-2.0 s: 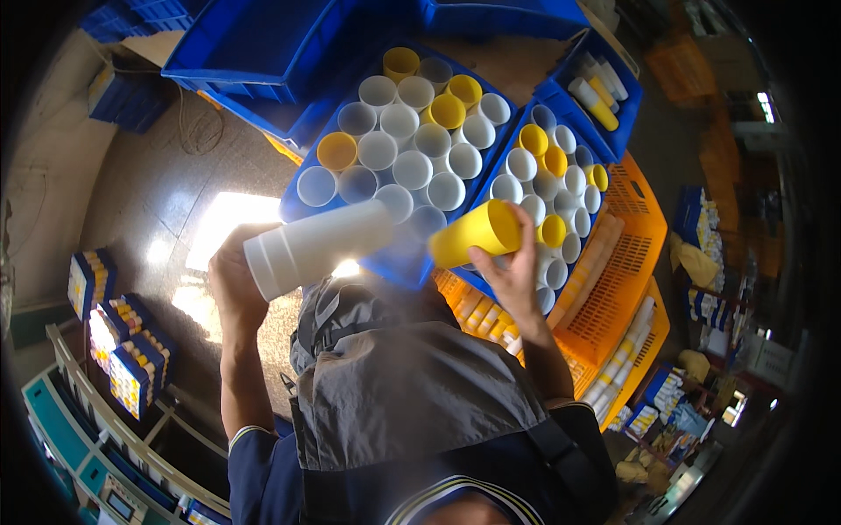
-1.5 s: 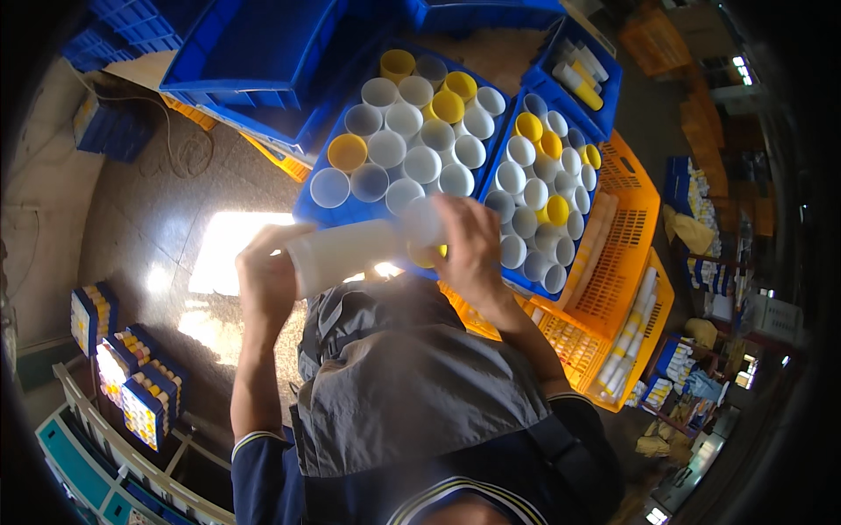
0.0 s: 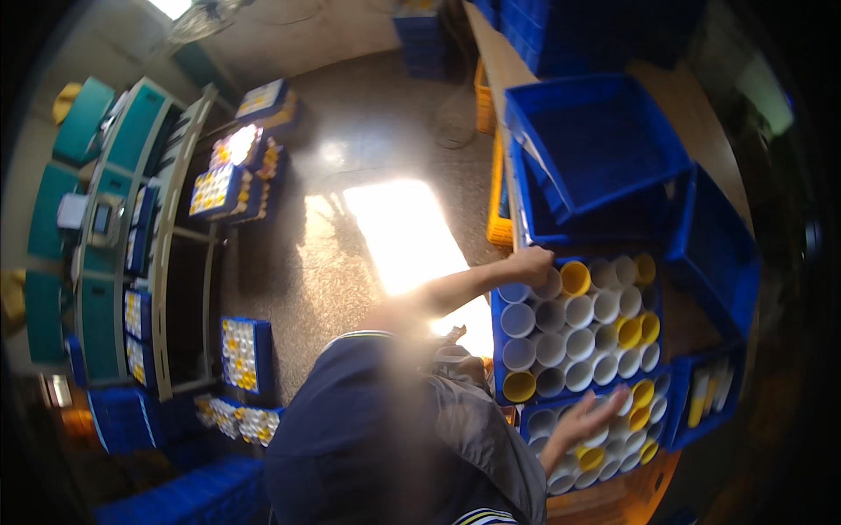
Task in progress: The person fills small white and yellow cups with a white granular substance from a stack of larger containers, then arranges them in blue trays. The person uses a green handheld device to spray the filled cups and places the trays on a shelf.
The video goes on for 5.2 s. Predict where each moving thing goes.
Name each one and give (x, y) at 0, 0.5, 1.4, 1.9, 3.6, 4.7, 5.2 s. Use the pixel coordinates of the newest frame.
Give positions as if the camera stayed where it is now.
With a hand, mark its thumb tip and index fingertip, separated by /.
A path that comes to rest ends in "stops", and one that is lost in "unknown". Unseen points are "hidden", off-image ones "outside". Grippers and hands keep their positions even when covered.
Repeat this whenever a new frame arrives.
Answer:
blue tray of empty cups: (576, 328) (561, 334) (552, 333) hidden hidden hidden hidden
left hand: (544, 278)/(543, 267) (530, 278)/(522, 271) (453, 270)/(451, 269) (255, 262)/(259, 262) (162, 212)/(152, 213) (157, 213)/(152, 212) (157, 257)/(149, 264)
right hand: (593, 394)/(617, 389) (585, 427)/(588, 428) (586, 306)/(596, 294) (274, 208)/(275, 202) (167, 196)/(157, 200) (159, 195)/(154, 197) unknown

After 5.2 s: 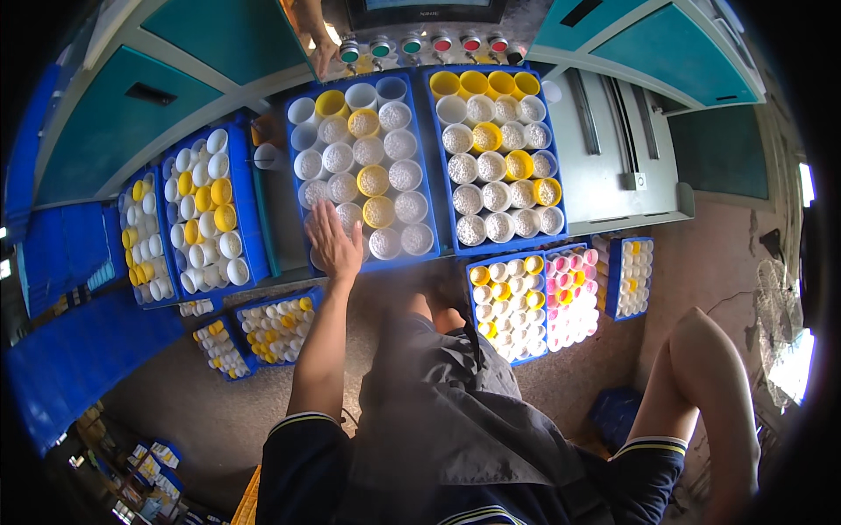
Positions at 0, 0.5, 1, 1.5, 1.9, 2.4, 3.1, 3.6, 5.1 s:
red pen-like stylus: hidden hidden (422, 26) (431, 18) (468, 4) (437, 9) outside outside (418, 11)

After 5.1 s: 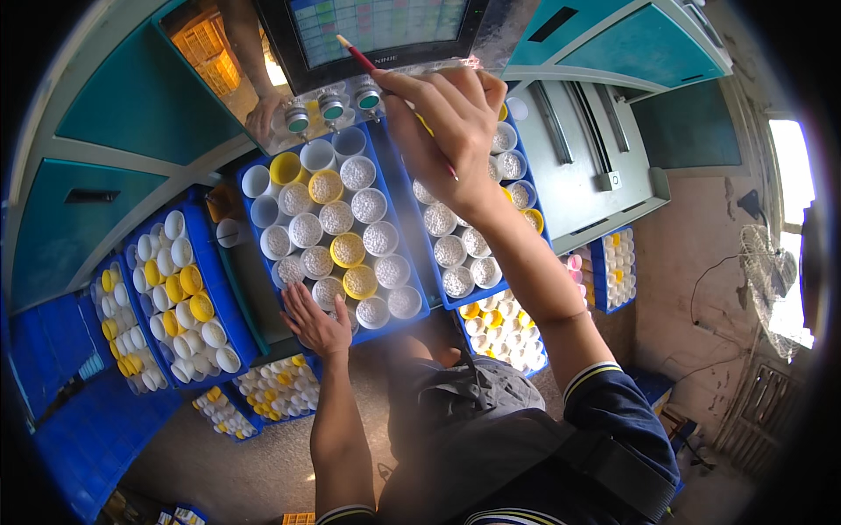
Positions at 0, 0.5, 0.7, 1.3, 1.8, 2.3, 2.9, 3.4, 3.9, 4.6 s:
red pen-like stylus: (373, 71) (395, 79) (365, 89) (426, 72) (460, 55) (457, 72) (471, 72) (450, 58) (409, 46) (361, 54)
right hand: (392, 98)/(387, 76) (405, 104)/(400, 89) (387, 112)/(383, 98) (439, 91)/(436, 79) (476, 73)/(465, 56) (475, 91)/(462, 76) (479, 90)/(476, 79) (461, 83)/(457, 64) (413, 77)/(416, 56) (378, 82)/(374, 63)

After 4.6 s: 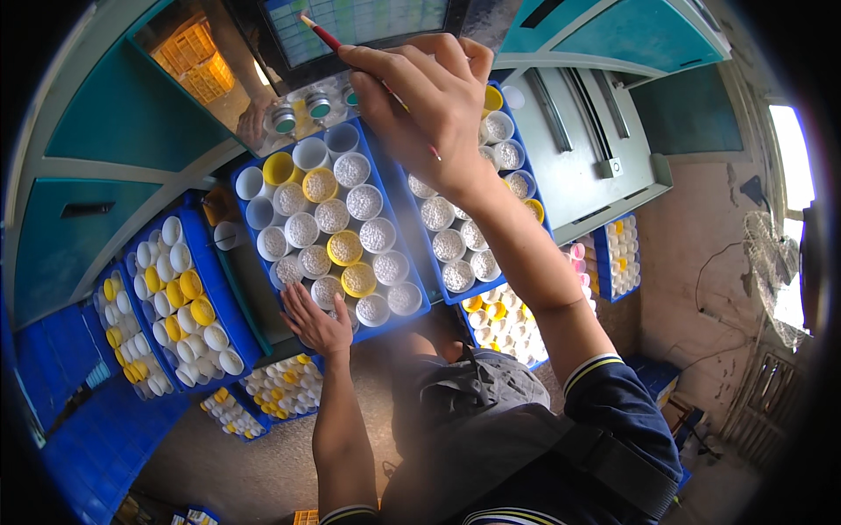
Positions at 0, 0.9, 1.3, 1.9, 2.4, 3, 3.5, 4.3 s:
red pen-like stylus: (340, 50) (456, 42) (413, 43) (358, 65) (347, 78) (375, 78) (412, 64) (446, 53)
right hand: (360, 78)/(353, 58) (461, 57)/(460, 42) (426, 68)/(423, 52) (374, 91)/(369, 74) (364, 102)/(359, 84) (388, 100)/(385, 89) (424, 83)/(420, 70) (456, 70)/(453, 61)

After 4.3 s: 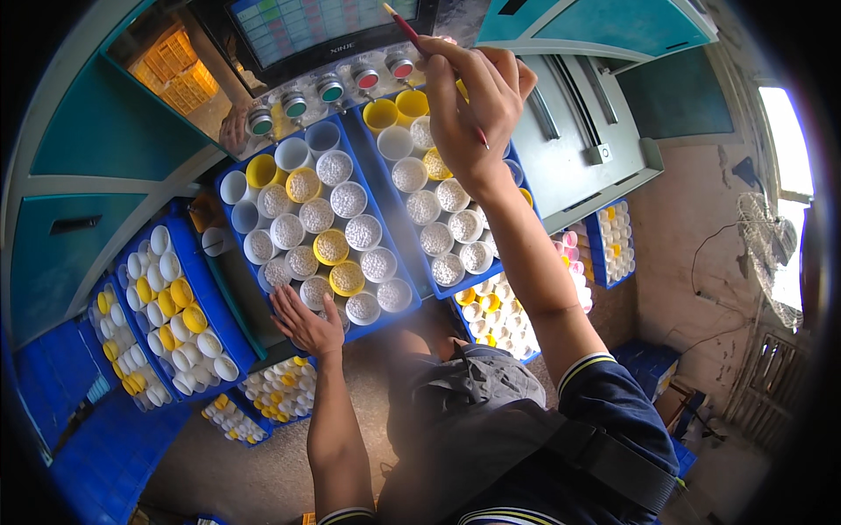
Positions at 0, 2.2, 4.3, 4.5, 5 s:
pair of white cups with granules: hidden (206, 356) (290, 400) (304, 372) (302, 367)
pair of white cups with granules: hidden (239, 334) (332, 393) (341, 383) (330, 396)
left hand: (324, 294)/(285, 284) (305, 425)/(289, 421) (286, 409)/(284, 408) (299, 381)/(298, 379) (306, 378)/(306, 376)

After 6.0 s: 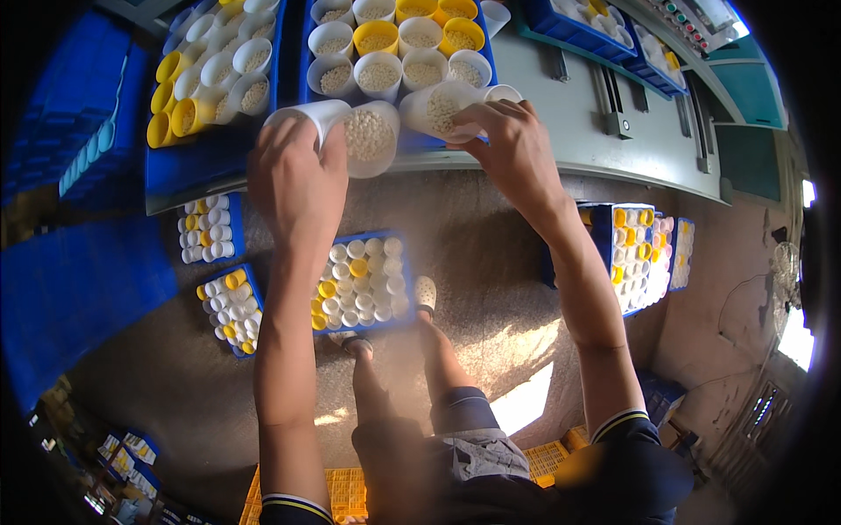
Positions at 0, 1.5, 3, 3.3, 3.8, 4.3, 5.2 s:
pair of white cups with granules: (456, 110) (389, 285) stops
left hand: (337, 128)/(318, 138) (336, 286)/(335, 281) (323, 428)/(322, 422) (325, 423)/(319, 416) (330, 432)/(326, 416) (336, 437)/(330, 430) (291, 477)/(295, 476)
right hand: (456, 139)/(461, 120) (375, 298)/(381, 298) (392, 335)/(387, 314) (396, 330)/(394, 310) (405, 337)/(401, 318) (406, 335)/(402, 318) (336, 514)/(335, 504)

